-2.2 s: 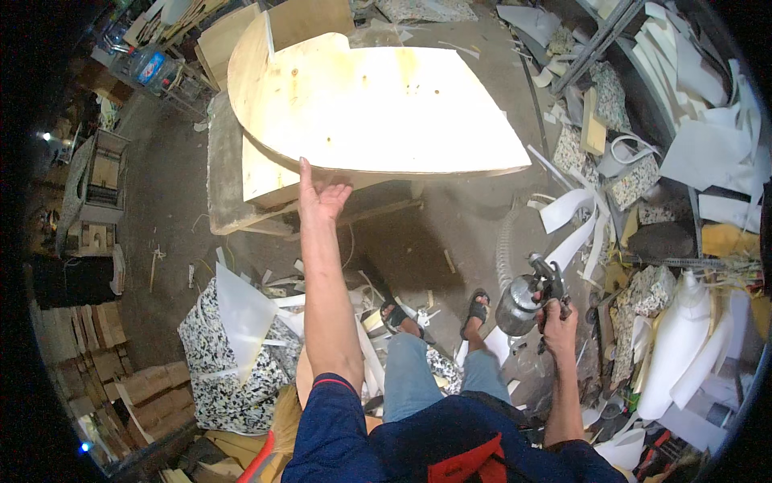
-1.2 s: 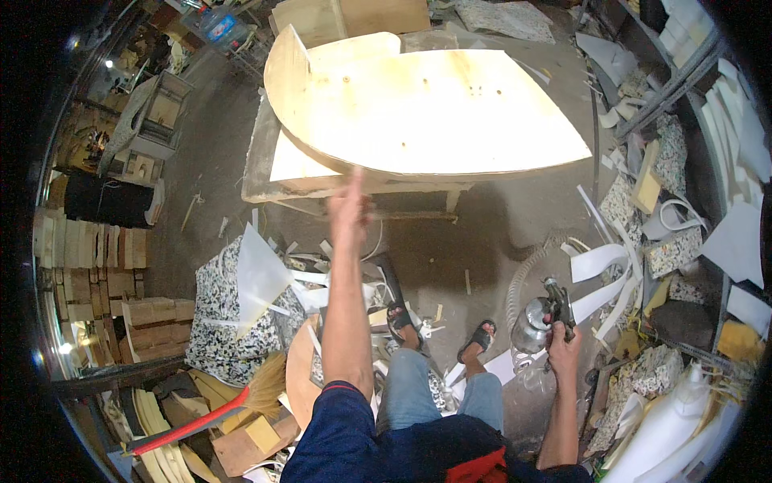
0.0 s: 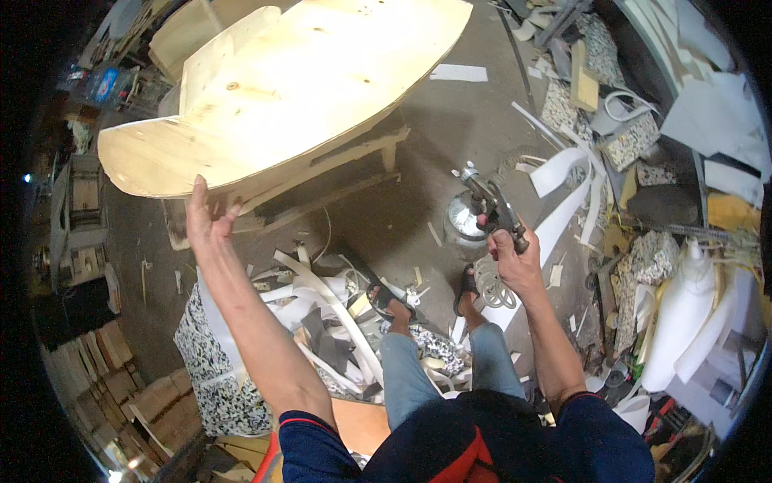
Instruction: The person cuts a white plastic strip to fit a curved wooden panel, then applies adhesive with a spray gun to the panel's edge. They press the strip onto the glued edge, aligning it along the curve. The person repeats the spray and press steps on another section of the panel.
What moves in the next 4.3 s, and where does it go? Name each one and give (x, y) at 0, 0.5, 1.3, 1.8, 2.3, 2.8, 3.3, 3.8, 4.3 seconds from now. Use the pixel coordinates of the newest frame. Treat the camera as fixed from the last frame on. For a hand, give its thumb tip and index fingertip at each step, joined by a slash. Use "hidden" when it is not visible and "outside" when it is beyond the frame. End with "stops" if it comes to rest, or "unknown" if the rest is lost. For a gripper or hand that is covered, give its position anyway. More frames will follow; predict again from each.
metal spray gun: (478, 213) (490, 197) (484, 88) (461, 158) (375, 243) (373, 241) (475, 152) (509, 94) (514, 110)
left hand: (200, 174)/(205, 184) (228, 201)/(231, 200) (197, 219)/(193, 241) (266, 296)/(249, 315) (422, 355)/(392, 353) (423, 350)/(391, 350) (421, 343)/(390, 347) (424, 342)/(393, 348) (421, 387)/(393, 396)
right hand: (490, 230)/(487, 216) (504, 204)/(497, 194) (491, 63)/(487, 83) (468, 159)/(458, 155) (394, 260)/(393, 226) (386, 250)/(386, 224) (466, 153)/(460, 145) (501, 81)/(490, 92) (498, 105)/(491, 107)

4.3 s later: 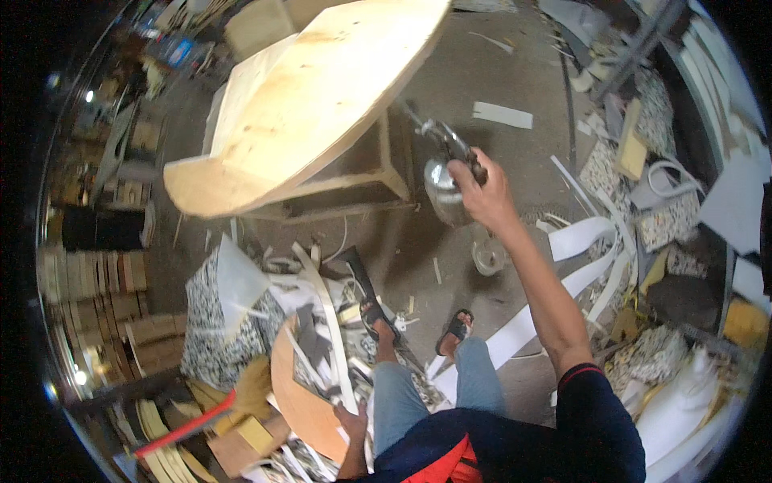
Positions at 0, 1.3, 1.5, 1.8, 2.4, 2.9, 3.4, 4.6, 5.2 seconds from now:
curved plywood panel frame: (308, 103) (308, 103) (308, 103) (308, 103) (308, 103) (308, 103) (343, 116) (292, 88) (301, 69)
metal spray gun: (446, 171) (501, 135) (528, 118) (550, 130) (548, 150) (548, 158) (542, 153) stops
left hand: (365, 402)/(338, 400) (376, 331)/(357, 329) (385, 318)/(364, 316) (410, 294)/(389, 296) (502, 287)/(469, 274) (510, 260)/(481, 251) (309, 314)/(320, 317) (248, 132)/(240, 126) (434, 227)/(420, 224)
right hand: (444, 163)/(455, 162) (513, 120)/(514, 126) (537, 113)/(539, 114) (552, 140)/(555, 134) (541, 163)/(543, 166) (556, 179)/(565, 181) (454, 79)/(430, 91) (448, 97)/(441, 110) (579, 256)/(599, 253)

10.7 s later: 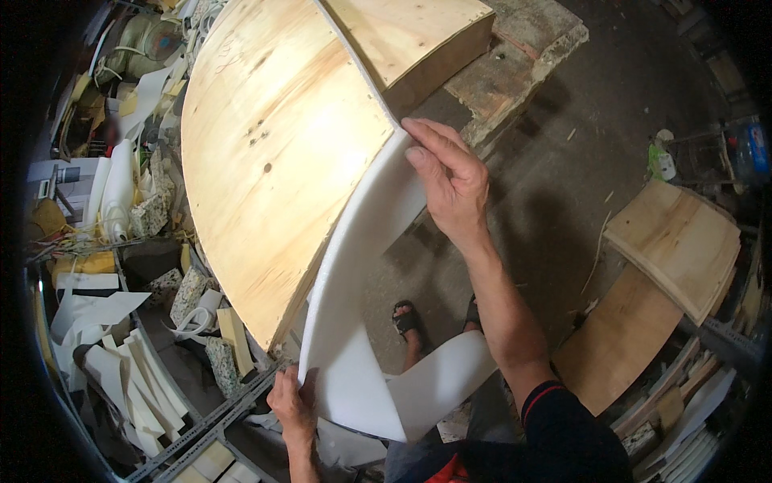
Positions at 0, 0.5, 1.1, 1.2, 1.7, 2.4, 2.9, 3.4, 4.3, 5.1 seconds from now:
long wide white foam strip: (344, 332) (337, 340) (332, 350) (330, 352) (322, 356) (327, 351) (322, 357) (302, 368) (318, 344) (322, 334)
left hand: (308, 372)/(297, 367) (306, 369)/(293, 362) (309, 365)/(294, 354) (308, 366)/(292, 353) (305, 362)/(289, 351) (300, 361)/(285, 349) (296, 357)/(280, 345) (293, 356)/(276, 344) (246, 210)/(255, 181) (255, 199)/(264, 168)
right hand: (408, 151)/(406, 120) (419, 159)/(435, 124) (341, 254)/(395, 168) (340, 252)/(393, 168) (336, 244)/(393, 169) unknown

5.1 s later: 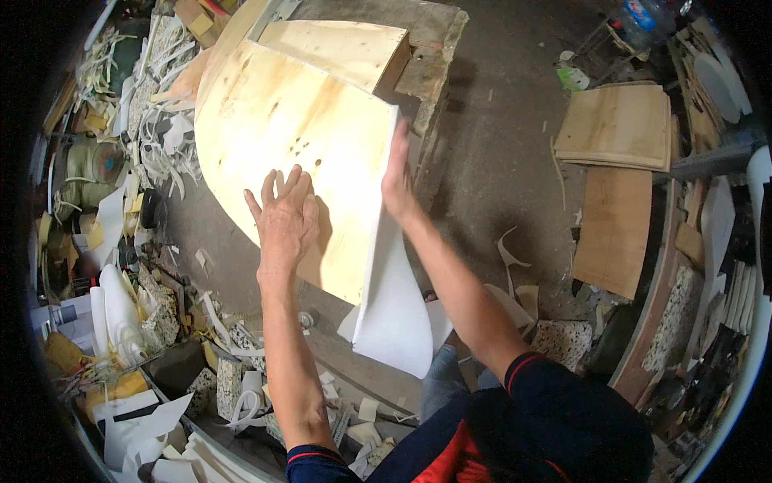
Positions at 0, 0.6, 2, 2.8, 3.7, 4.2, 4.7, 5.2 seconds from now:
long wide white foam strip: (391, 290) (383, 332) (335, 295) (281, 273) (272, 268) (270, 263) (262, 256) (243, 232)
left hand: (307, 196)/(303, 176) (307, 213)/(300, 198) (275, 305)/(285, 292) (239, 242)/(242, 233) (238, 236)/(249, 230) (242, 229)/(252, 225) (238, 228)/(249, 219) (199, 230)/(208, 225)
right hand: (394, 113)/(406, 95) (408, 286)/(414, 251) (345, 306)/(356, 301) (331, 307)/(378, 313) (328, 294)/(371, 312) (320, 285)/(363, 308) (306, 278)/(352, 298) (280, 261)/(317, 278)

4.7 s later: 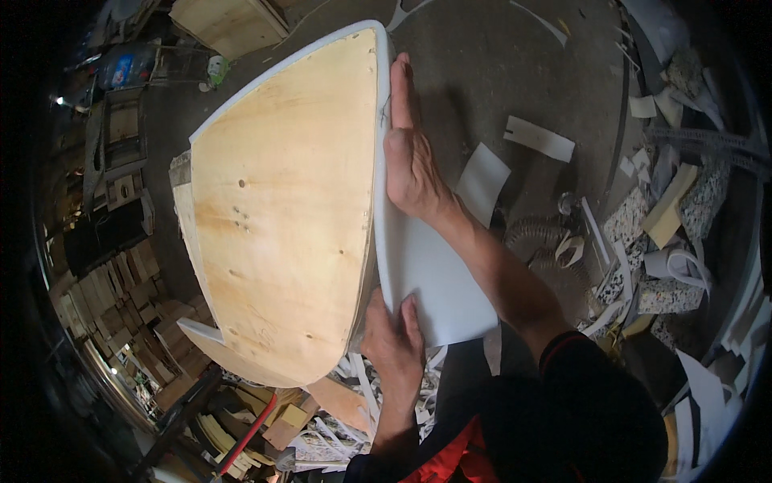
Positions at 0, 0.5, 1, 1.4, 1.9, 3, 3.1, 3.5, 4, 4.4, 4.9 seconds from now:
long wide white foam strip: (416, 242) (411, 291) (395, 319) (387, 321) (377, 319) (367, 359) (366, 359) (352, 357) (341, 365) (370, 322) (378, 283)
left hand: (410, 301)/(387, 284) (451, 367)/(445, 354) (405, 381)/(401, 371) (392, 383)/(385, 373) (368, 376)/(362, 365) (363, 383)/(359, 371) (362, 383)/(357, 371) (339, 373)/(334, 366) (332, 373)/(327, 370) (272, 351)/(252, 326) (285, 286)/(258, 252)
right hand: (389, 137)/(402, 65) (399, 200)/(405, 133) (388, 224)/(401, 163) (386, 230)/(399, 164) (376, 246)/(397, 183) (374, 309)/(390, 250) (373, 309)/(389, 248) (369, 319)/(385, 263) (359, 342)/(378, 295) (342, 364)/(372, 321) (388, 155)/(403, 102)

